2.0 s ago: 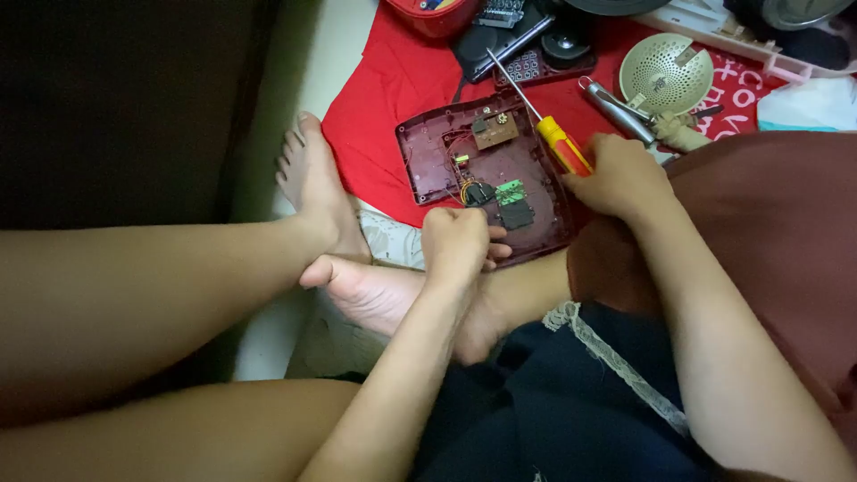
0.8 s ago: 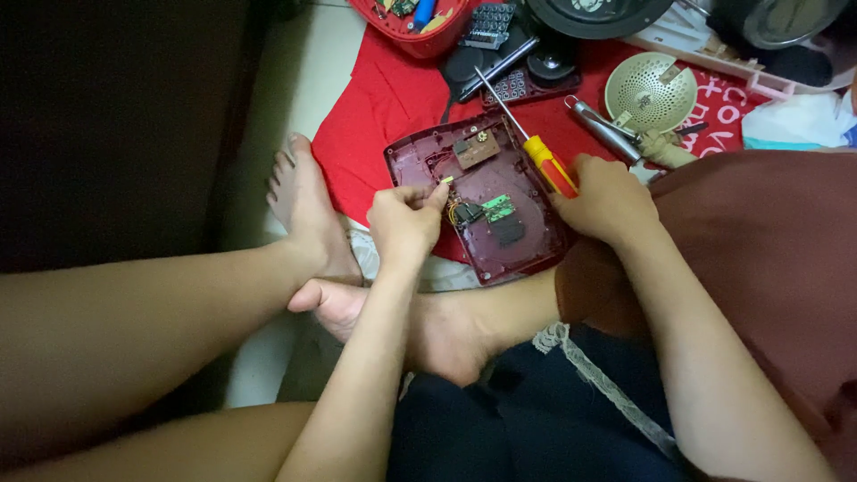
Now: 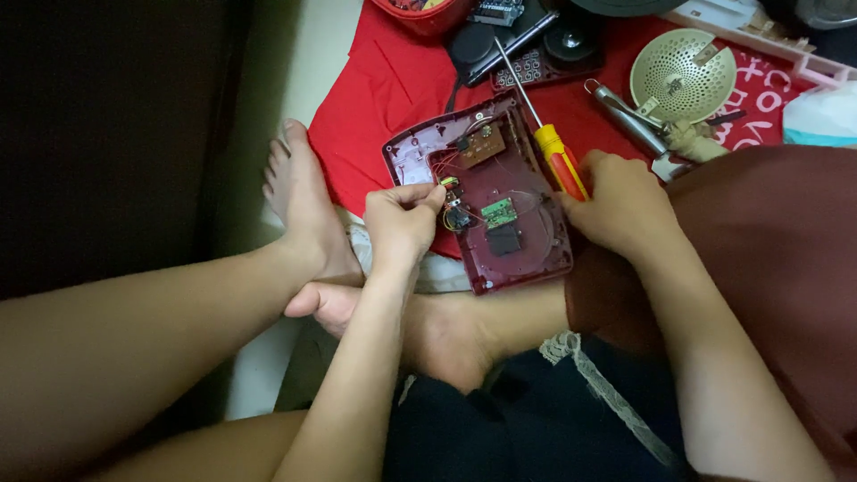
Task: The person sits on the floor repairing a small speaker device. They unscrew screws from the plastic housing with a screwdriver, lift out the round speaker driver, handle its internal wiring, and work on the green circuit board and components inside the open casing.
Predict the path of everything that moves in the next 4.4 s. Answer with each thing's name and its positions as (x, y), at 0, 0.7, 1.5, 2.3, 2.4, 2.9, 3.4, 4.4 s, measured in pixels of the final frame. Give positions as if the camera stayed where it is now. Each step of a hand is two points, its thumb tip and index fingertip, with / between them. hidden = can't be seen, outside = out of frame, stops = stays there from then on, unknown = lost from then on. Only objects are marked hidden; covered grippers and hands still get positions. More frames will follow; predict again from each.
maroon plastic casing with circuit boards: (497, 206) (505, 208) (509, 191) (523, 194) (523, 194) (522, 195) (517, 199) (498, 194)
left hand: (438, 194)/(434, 192) (416, 197)/(427, 196) (424, 202)/(424, 196) (433, 199)/(421, 196) (430, 201)/(421, 195) (436, 209)/(441, 232) (451, 213)/(456, 228) (459, 218)/(465, 221)
right hand: (565, 195)/(583, 179) (575, 202)/(589, 188) (487, 202)/(490, 176) (606, 114)/(597, 115) (626, 113)/(617, 109) (576, 161)/(587, 161) (570, 166)/(583, 160) (524, 179)/(545, 139)

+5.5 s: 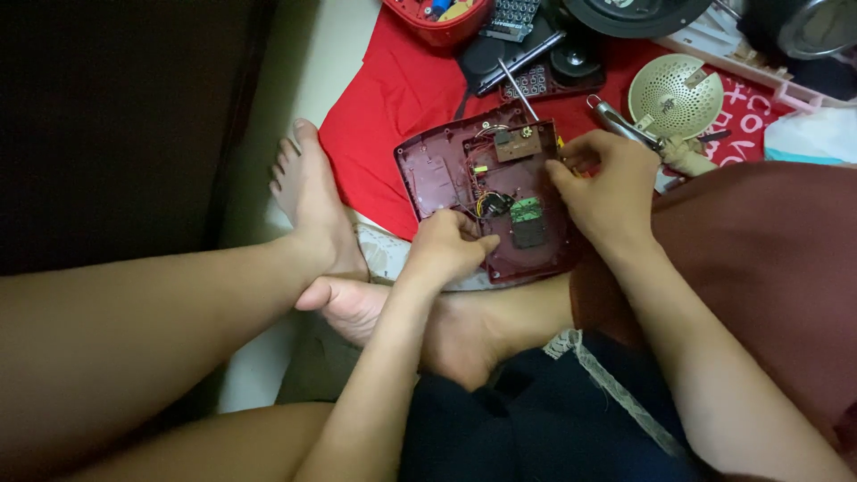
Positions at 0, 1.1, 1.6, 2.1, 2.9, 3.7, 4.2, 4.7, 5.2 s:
right hand: (554, 169)/(562, 155) (551, 153)/(571, 142) (569, 138)/(560, 155) (553, 150)/(570, 147) (559, 151)/(561, 146) (549, 153)/(568, 149) (555, 140)/(567, 140) (552, 139)/(565, 142) (599, 136)/(587, 157)

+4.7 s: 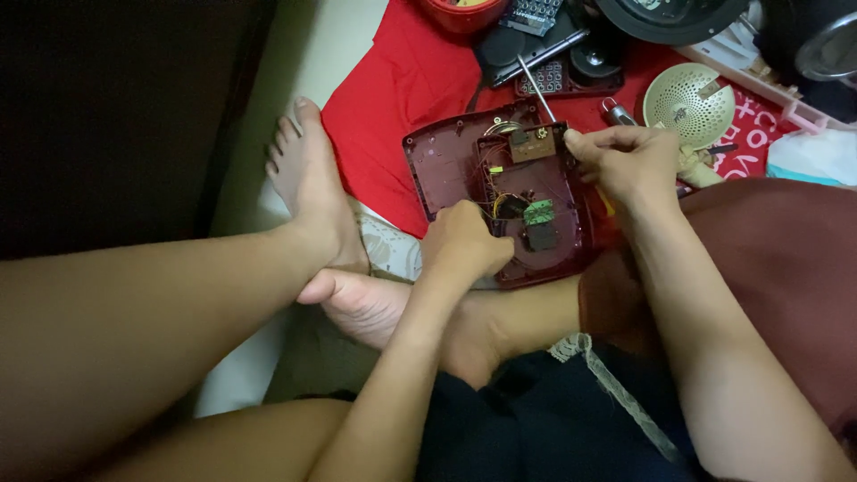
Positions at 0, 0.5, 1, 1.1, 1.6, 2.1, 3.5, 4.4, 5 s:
left hand: (493, 240)/(480, 245) (509, 233)/(482, 245) (502, 240)/(488, 249) (502, 242)/(489, 249) (484, 230)/(473, 234) (475, 210)/(462, 190) (573, 217)/(562, 145) (516, 179)/(493, 125) (525, 58)/(517, 95)
right hand: (569, 137)/(580, 142) (615, 139)/(601, 159) (615, 140)/(601, 161) (613, 141)/(599, 160) (614, 136)/(601, 156) (715, 209)/(716, 188) (594, 219)/(604, 147) (630, 192)/(645, 208) (629, 163)/(633, 170)

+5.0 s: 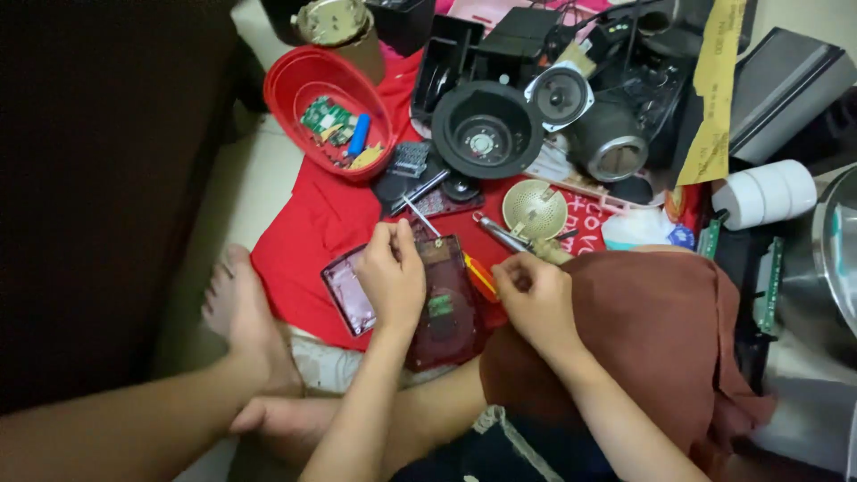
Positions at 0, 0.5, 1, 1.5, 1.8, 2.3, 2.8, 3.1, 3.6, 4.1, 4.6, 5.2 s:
large round black speaker frame: (486, 130) (486, 130) (486, 143) (499, 165) (528, 178) (580, 214) (591, 230) (584, 235) (585, 238) (578, 255) (573, 253) (595, 267)
left hand: (404, 222)/(406, 244) (400, 208)/(408, 230) (405, 204)/(412, 223) (429, 190)/(435, 199) (440, 171)/(468, 172) (466, 176)/(518, 167) (484, 195)/(528, 189) (476, 198)/(523, 190) (479, 198)/(526, 188) (498, 217)/(536, 210) (494, 217)/(535, 215) (520, 226)/(556, 223)
right hand: (494, 273)/(499, 276) (508, 166)/(502, 198) (504, 171)/(507, 180) (520, 207)/(518, 201) (554, 226)/(552, 219) (598, 268)/(592, 259) (612, 276)/(598, 277) (603, 283)/(590, 283) (591, 280)/(586, 276) (593, 269)/(584, 250) (582, 275)/(567, 264) (596, 285)/(590, 277)

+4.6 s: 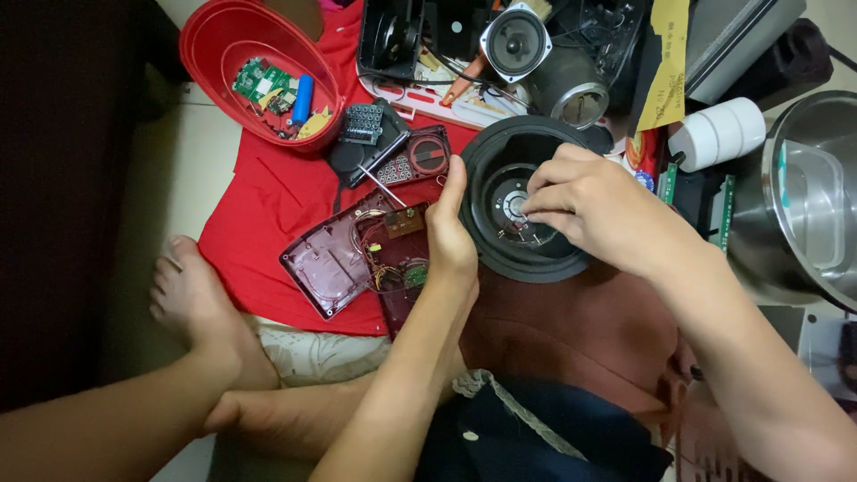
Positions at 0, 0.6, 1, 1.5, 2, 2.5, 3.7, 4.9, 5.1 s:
large round black speaker frame: (533, 198) (557, 210) (559, 212) (560, 211) (554, 208) (558, 210) (548, 207) (539, 206) (540, 206)
left hand: (448, 167)/(491, 161) (476, 175)/(513, 168) (480, 174)/(518, 169) (480, 174)/(515, 168) (475, 172)/(507, 170) (480, 170)/(515, 175) (483, 162)/(508, 184) (474, 167)/(499, 183) (477, 168)/(501, 183)
right hand: (543, 220)/(527, 210) (557, 230)/(551, 221) (564, 228)/(558, 219) (562, 228)/(556, 212) (552, 230)/(544, 222) (556, 235)/(554, 228) (543, 224)/(537, 228) (536, 223)/(533, 222) (532, 226)/(530, 225)

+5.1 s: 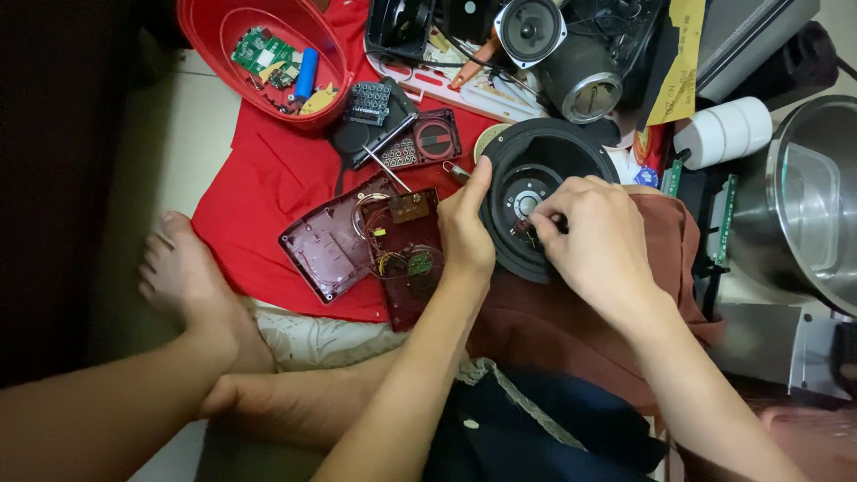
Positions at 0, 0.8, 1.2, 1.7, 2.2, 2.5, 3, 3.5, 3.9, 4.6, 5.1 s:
large round black speaker frame: (549, 199) (553, 200) (561, 202) (543, 198) (553, 202) (557, 204) (535, 198) (536, 197) (548, 200) (519, 195) (508, 183)
left hand: (488, 157)/(510, 174) (498, 163)/(515, 194) (516, 159)/(524, 209) (486, 157)/(508, 178) (501, 159)/(514, 207) (510, 162)/(510, 219) (482, 157)/(508, 191) (483, 156)/(507, 178) (501, 162)/(510, 210) (447, 171)/(479, 169) (426, 151)/(459, 165)
right hand: (538, 220)/(536, 218) (531, 224)/(539, 224) (542, 224)/(552, 226) (545, 206)/(540, 192) (538, 203)/(533, 202) (535, 205)/(542, 201) (557, 189)/(556, 189) (550, 179)/(547, 176) (534, 206)/(526, 202) (638, 137)/(636, 136) (625, 174)/(609, 172)

